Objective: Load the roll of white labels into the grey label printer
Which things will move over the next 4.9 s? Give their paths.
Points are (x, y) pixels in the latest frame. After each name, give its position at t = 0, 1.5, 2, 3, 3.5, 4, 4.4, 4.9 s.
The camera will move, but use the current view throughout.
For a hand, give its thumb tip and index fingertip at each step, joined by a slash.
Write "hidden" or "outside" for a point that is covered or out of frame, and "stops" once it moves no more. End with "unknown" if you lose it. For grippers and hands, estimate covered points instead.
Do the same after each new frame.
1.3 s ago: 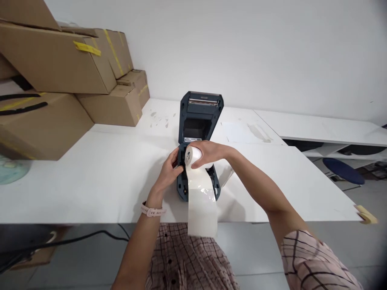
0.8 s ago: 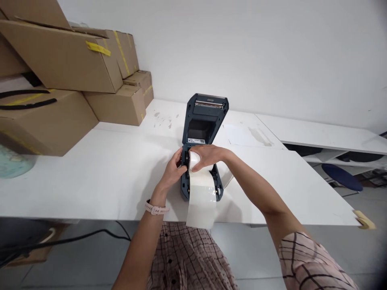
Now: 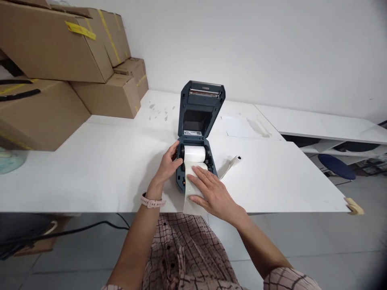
grey label printer: (197, 140) (196, 140) (202, 160) (200, 161) stops
large white label roll: (195, 155) (197, 156) (203, 203) (203, 203) (203, 209) stops
left hand: (184, 158)/(180, 140) (206, 207)/(209, 188) (183, 198)/(169, 181) (187, 181)/(177, 164) (201, 213)/(199, 214) (204, 217)/(198, 225) (204, 217)/(196, 228) (204, 216)/(197, 225)
right hand: (189, 198)/(187, 176) (226, 79)/(211, 80) (220, 162)/(215, 144) (213, 171)/(216, 154) (215, 175)/(214, 157) (208, 177)/(202, 163) (207, 171)/(196, 158) (206, 175)/(198, 165)

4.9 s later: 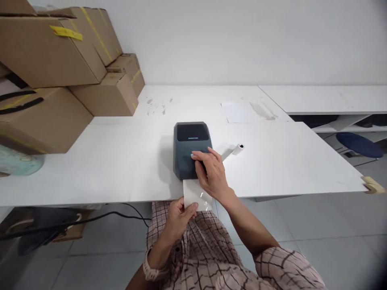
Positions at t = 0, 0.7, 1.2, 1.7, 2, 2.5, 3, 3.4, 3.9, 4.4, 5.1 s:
grey label printer: (192, 151) (193, 151) (194, 151) (194, 151) (194, 141) (192, 128) stops
large white label roll: (197, 195) (197, 194) (197, 194) (197, 194) (197, 194) (197, 194) (191, 146) (222, 125) (217, 133) stops
small white paper roll: (238, 149) (238, 149) (238, 149) (238, 149) (238, 149) (238, 149) (238, 149) (238, 149) (238, 149) (239, 148) (189, 150)
left hand: (200, 202)/(195, 210) (178, 174)/(173, 157) (177, 177)/(172, 160) (180, 176)/(172, 158) (170, 146)/(168, 132) (179, 149)/(175, 137) stops
right hand: (199, 163)/(189, 154) (210, 170)/(220, 150) (216, 166)/(218, 152) (211, 168)/(216, 152) (214, 139)/(223, 116) (198, 89)/(214, 60) (185, 154)/(175, 130) (224, 134)/(221, 95) (219, 134)/(219, 115) (238, 157)/(232, 149) (191, 153)/(182, 145)

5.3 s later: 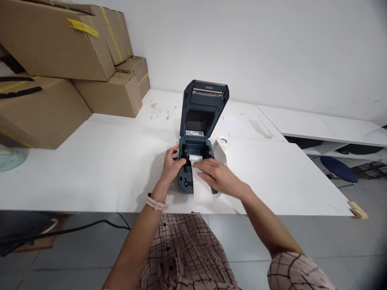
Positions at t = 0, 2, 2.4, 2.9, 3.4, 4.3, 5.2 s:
grey label printer: (200, 139) (204, 158) (200, 162) (201, 164) (201, 163) (202, 154) (199, 140)
small white paper roll: (196, 160) (201, 201) (201, 201) (201, 201) (201, 199) (195, 160) (195, 160)
right hand: (198, 173)/(189, 166) (228, 162)/(218, 141) (213, 181)/(207, 161) (214, 179)/(208, 162) (211, 180)/(202, 168) (238, 146)/(245, 115) (220, 83)/(222, 64)

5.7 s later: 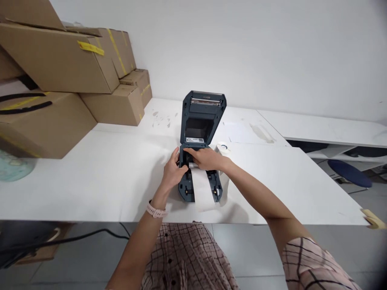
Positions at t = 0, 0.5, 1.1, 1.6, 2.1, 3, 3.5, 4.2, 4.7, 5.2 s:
large white label roll: (223, 151) (223, 151) (223, 151) (223, 151) (223, 149) (200, 160) (200, 162) stops
small white paper roll: (197, 165) (197, 169) (253, 177) (235, 164) (233, 167) stops
left hand: (186, 166)/(178, 147) (186, 167)/(179, 147) (186, 166)/(179, 148) (187, 165)/(179, 148) (186, 166)/(181, 148) (186, 166)/(177, 147) (186, 167)/(178, 146) (186, 166)/(178, 147) (188, 164)/(179, 148) (194, 183)/(177, 165)
right hand: (195, 159)/(185, 150) (196, 172)/(180, 149) (254, 182)/(248, 172) (240, 169)/(234, 156) (222, 155)/(217, 142) (198, 171)/(190, 156) (194, 176)/(191, 162) (195, 215)/(191, 183) (186, 215)/(186, 181) (234, 113)/(234, 99)

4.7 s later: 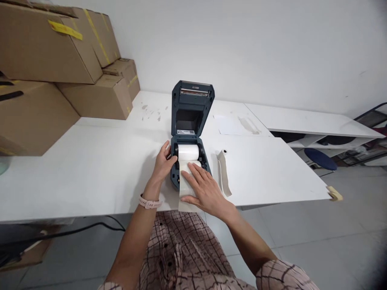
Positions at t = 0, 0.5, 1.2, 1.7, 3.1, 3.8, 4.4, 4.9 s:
grey label printer: (190, 137) (190, 137) (192, 141) (191, 144) (191, 145) (194, 149) (194, 149) (195, 157)
left hand: (179, 155)/(169, 141) (185, 172)/(169, 157) (184, 167)/(173, 155) (185, 168)/(169, 154) (208, 193)/(200, 174) (212, 191)/(204, 175) (212, 189)/(204, 173) (210, 200)/(208, 189)
right hand: (178, 202)/(178, 171) (220, 104)/(221, 90) (223, 99)/(206, 94) (221, 107)/(207, 100) (222, 108)/(206, 103) (224, 122)/(209, 112) (224, 123)/(208, 112) (221, 138)/(211, 122)

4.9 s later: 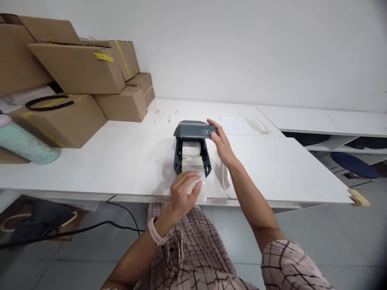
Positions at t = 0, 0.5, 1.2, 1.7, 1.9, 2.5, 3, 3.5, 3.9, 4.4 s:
grey label printer: (193, 146) (193, 152) (193, 152) (192, 151) (192, 151) (193, 151) (194, 141) (194, 134) stops
large white label roll: (191, 149) (194, 186) (194, 186) (194, 190) (192, 148) stops
left hand: (205, 183)/(206, 176) (182, 151)/(172, 145) (176, 167)/(168, 163) (192, 182)/(188, 192) (171, 174)/(174, 182) (185, 169)/(173, 154) (175, 140)/(174, 129) (184, 149)/(178, 138) (181, 151)/(178, 138) (181, 152)/(179, 138)
right hand: (213, 128)/(207, 117) (207, 158)/(211, 147) (206, 162)/(209, 150) (205, 161)/(212, 145) (192, 164)/(192, 147) (207, 170)/(212, 156) (211, 140)/(218, 122) (204, 95)/(211, 87) (189, 131)/(185, 122) (192, 153)/(182, 137)

